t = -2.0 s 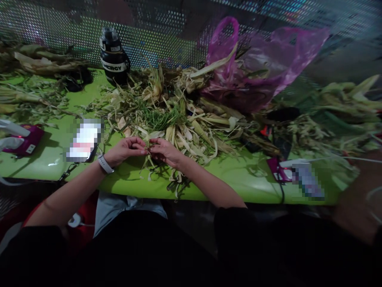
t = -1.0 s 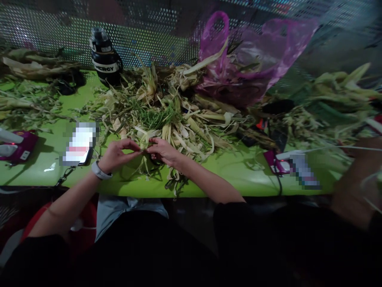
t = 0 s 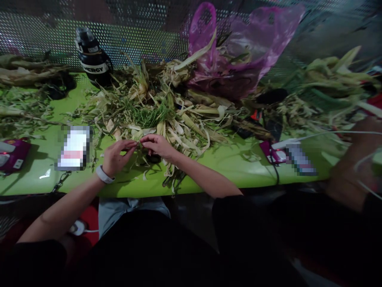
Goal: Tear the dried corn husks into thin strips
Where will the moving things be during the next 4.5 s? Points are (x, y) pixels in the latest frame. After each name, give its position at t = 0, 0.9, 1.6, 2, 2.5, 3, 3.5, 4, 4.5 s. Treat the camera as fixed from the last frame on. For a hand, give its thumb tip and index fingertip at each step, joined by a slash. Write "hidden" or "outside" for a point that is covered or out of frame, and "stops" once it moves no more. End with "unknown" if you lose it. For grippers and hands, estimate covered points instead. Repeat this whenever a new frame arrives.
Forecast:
left hand: (135, 150)/(135, 143) (135, 148)/(137, 142) (135, 147)/(137, 141) (135, 147)/(136, 139) (135, 147)/(136, 140) (134, 147)/(134, 138) (127, 140)/(126, 135) (130, 142)/(132, 137) (131, 144)/(133, 138)
right hand: (141, 146)/(140, 143) (141, 146)/(140, 144) (142, 146)/(138, 142) (142, 145)/(139, 144) (143, 147)/(137, 142) (145, 145)/(143, 145) (147, 148)/(146, 148) (145, 148)/(147, 147) (136, 149)/(140, 148)

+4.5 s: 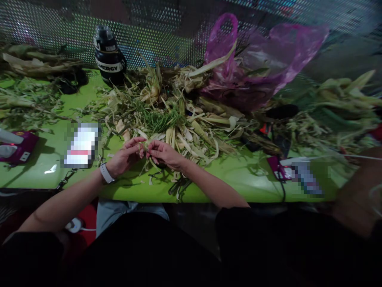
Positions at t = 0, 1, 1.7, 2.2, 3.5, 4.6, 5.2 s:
left hand: (142, 146)/(144, 140) (141, 147)/(145, 140) (143, 147)/(146, 144) (145, 153)/(150, 144) (139, 141)/(139, 138) (141, 139)/(133, 141) (152, 156)/(143, 147)
right hand: (148, 153)/(150, 151) (150, 154)/(148, 149) (153, 154)/(156, 158) (148, 154)/(154, 160) (148, 158)/(151, 160) (146, 155)/(147, 157) (148, 150)/(150, 152)

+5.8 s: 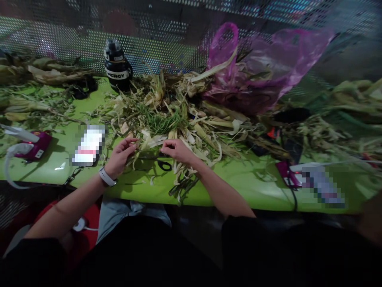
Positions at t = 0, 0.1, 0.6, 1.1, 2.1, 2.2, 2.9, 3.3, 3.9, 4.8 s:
pale dried corn husk: (145, 144) (144, 144) (145, 141) (143, 142) (149, 149) (147, 149) (117, 135) (127, 116) (133, 120) (139, 123)
left hand: (139, 146)/(138, 141) (136, 145)/(135, 139) (135, 147)/(135, 135) (134, 147)/(134, 135) (141, 162)/(141, 156) (142, 166)/(141, 163) (121, 158)/(120, 160) (134, 127)/(136, 124) (137, 136)/(137, 129) (141, 137)/(140, 132)
right hand: (158, 151)/(164, 154) (159, 150)/(165, 153) (172, 137)/(176, 142) (165, 138)/(169, 144) (158, 144)/(162, 151) (158, 146)/(160, 153) (148, 136)/(150, 136) (170, 120)/(170, 117) (161, 164)/(159, 158) (172, 166)/(170, 162)

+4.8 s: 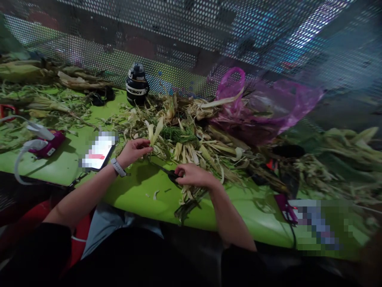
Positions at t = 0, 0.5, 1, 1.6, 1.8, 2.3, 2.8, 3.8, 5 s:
pale dried corn husk: (153, 136) (154, 135) (157, 141) (158, 140) (159, 141) (163, 145) (163, 149) (157, 150) (157, 148)
black-handled scissors: (169, 173) (176, 166) (170, 159) (172, 158) (172, 158) (174, 158) (175, 157) (172, 179) (170, 175)
left hand: (154, 150)/(152, 145) (155, 151)/(153, 144) (153, 154)/(150, 154) (156, 157)/(154, 151) (159, 160)/(157, 160) (164, 157)/(163, 157) (166, 169)/(165, 168) (158, 164)/(154, 165) (159, 166)/(154, 168)
right hand: (178, 182)/(176, 177) (179, 173)/(178, 169) (169, 164)/(173, 165) (170, 162)/(174, 165) (170, 161)/(173, 165) (170, 161)/(174, 164) (170, 160)/(173, 164) (178, 180)/(179, 190) (173, 174)/(175, 183)

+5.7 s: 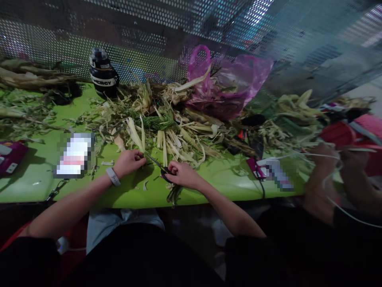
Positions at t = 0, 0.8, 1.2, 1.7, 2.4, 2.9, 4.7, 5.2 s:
pale dried corn husk: (139, 140) (138, 139) (139, 138) (138, 139) (138, 139) (138, 139) hidden (121, 146)
black-handled scissors: (162, 168) (157, 164) (157, 163) (162, 163) (160, 164) (158, 165) (147, 157) (149, 157)
right hand: (164, 176)/(170, 174) (160, 174)/(164, 168) (159, 171)/(164, 168) (164, 165)/(168, 172) (163, 163)/(167, 173) (160, 165)/(164, 172) (154, 154)/(157, 152) (143, 131)/(143, 132)

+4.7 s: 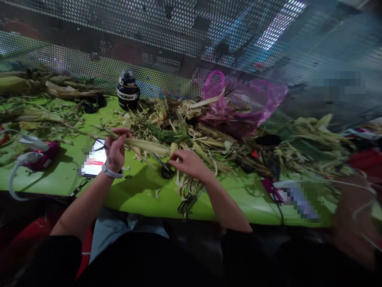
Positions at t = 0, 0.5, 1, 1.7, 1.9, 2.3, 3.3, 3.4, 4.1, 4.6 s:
pale dried corn husk: hidden (142, 152) (146, 145) (172, 155) (168, 148) (159, 137) (132, 155) (128, 152) (144, 150) (147, 147)
right hand: (170, 163)/(173, 161) (166, 141)/(164, 141) (151, 147)/(154, 150) (163, 151)/(162, 154) (179, 124)/(177, 126) (193, 120)/(187, 124) (143, 161)/(140, 154) (142, 161)/(138, 156) (157, 146)/(155, 145) (155, 157)/(157, 158)

